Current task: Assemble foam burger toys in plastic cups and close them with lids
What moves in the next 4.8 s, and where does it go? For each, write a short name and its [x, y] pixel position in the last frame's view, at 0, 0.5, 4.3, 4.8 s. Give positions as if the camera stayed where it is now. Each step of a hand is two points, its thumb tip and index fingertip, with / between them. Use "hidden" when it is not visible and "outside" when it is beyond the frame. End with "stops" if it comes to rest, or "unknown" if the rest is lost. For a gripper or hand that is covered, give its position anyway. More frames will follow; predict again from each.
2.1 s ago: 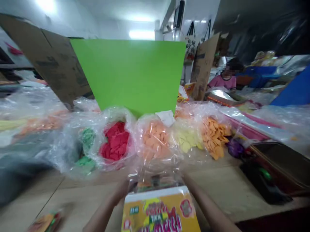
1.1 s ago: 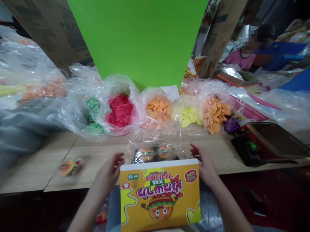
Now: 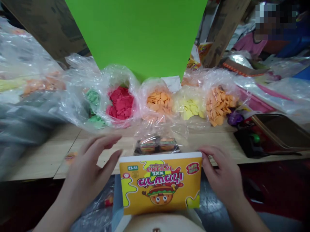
yellow burger display box: [161, 175] [161, 174] [162, 155] [161, 153]
clear plastic wrapping bag: [159, 145] [160, 149] [163, 168] [169, 171]
left hand: [117, 150]/[121, 141] [170, 134]/[171, 119] [142, 177]/[134, 164] [138, 167]/[133, 153]
right hand: [203, 152]/[199, 150] [184, 138]/[180, 136] [175, 168]/[185, 158] [179, 159]/[185, 151]

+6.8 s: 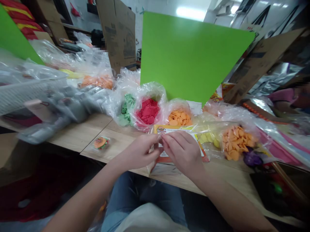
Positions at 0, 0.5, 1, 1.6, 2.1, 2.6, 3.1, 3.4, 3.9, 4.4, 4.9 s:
yellow burger display box: [175, 150] [175, 150] [175, 150] [175, 150] [175, 150] [175, 150] [176, 147] [169, 142] [170, 140] [169, 133] [170, 133]
clear plastic wrapping bag: [175, 145] [180, 148] [180, 148] [176, 152] [175, 152] [177, 155] [169, 145] [163, 141] [163, 140] [168, 136] [168, 133]
left hand: [161, 146]/[162, 151] [153, 121]/[159, 123] [163, 131]/[162, 125] [154, 179]/[157, 179] [151, 180]/[153, 178] [143, 169]/[142, 157] [146, 164]/[143, 167] [144, 165]/[142, 169] [141, 154]/[142, 153] unknown

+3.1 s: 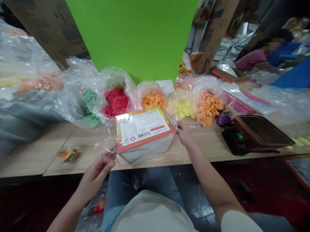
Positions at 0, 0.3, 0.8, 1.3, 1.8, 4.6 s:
yellow burger display box: [144, 134] [138, 131] [133, 129] [132, 123] [131, 122] hidden
clear plastic wrapping bag: [141, 134] [134, 132] [133, 131] [138, 124] [136, 122] hidden
left hand: [113, 163]/[112, 167] [112, 165]/[112, 168] [107, 154]/[110, 152] unknown
right hand: [172, 126]/[171, 126] [161, 119]/[161, 117] [157, 118]/[153, 121] [155, 119]/[153, 119] [155, 120]/[152, 119] outside

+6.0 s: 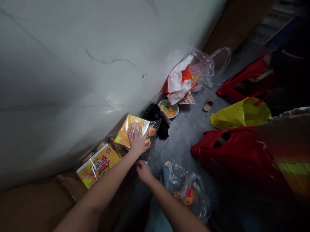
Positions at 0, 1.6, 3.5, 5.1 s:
yellow burger display box: [136, 133] [128, 133] [128, 133] hidden
clear plastic wrapping bag: [138, 134] [131, 134] [131, 134] hidden
yellow burger display box: [98, 166] [110, 181] [101, 169] hidden
left hand: [149, 145]/[149, 130] [107, 204]/[112, 193] [109, 162]/[99, 157] unknown

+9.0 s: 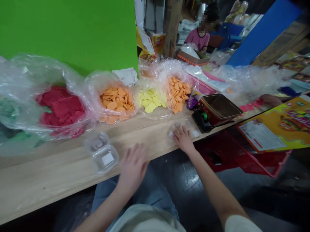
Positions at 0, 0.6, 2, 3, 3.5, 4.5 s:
stack of clear lidded cups: [102, 153] [89, 149] [98, 152] [80, 152] [86, 152] [34, 186]
clear cup with hinged lid: hidden [116, 141] [168, 132] stops
clear cup with hinged lid: hidden hidden hidden [110, 135] [127, 138] [127, 138]
left hand: [146, 162]/[147, 148] [111, 171]/[116, 168] [101, 176]/[101, 168] [99, 158]/[105, 155] [80, 178]/[67, 170] [20, 185]/[47, 177]
right hand: [174, 136]/[172, 134] [154, 142]/[152, 134] [141, 150]/[140, 143] [132, 151]/[131, 141] [105, 167]/[97, 159] [77, 177]/[75, 166]

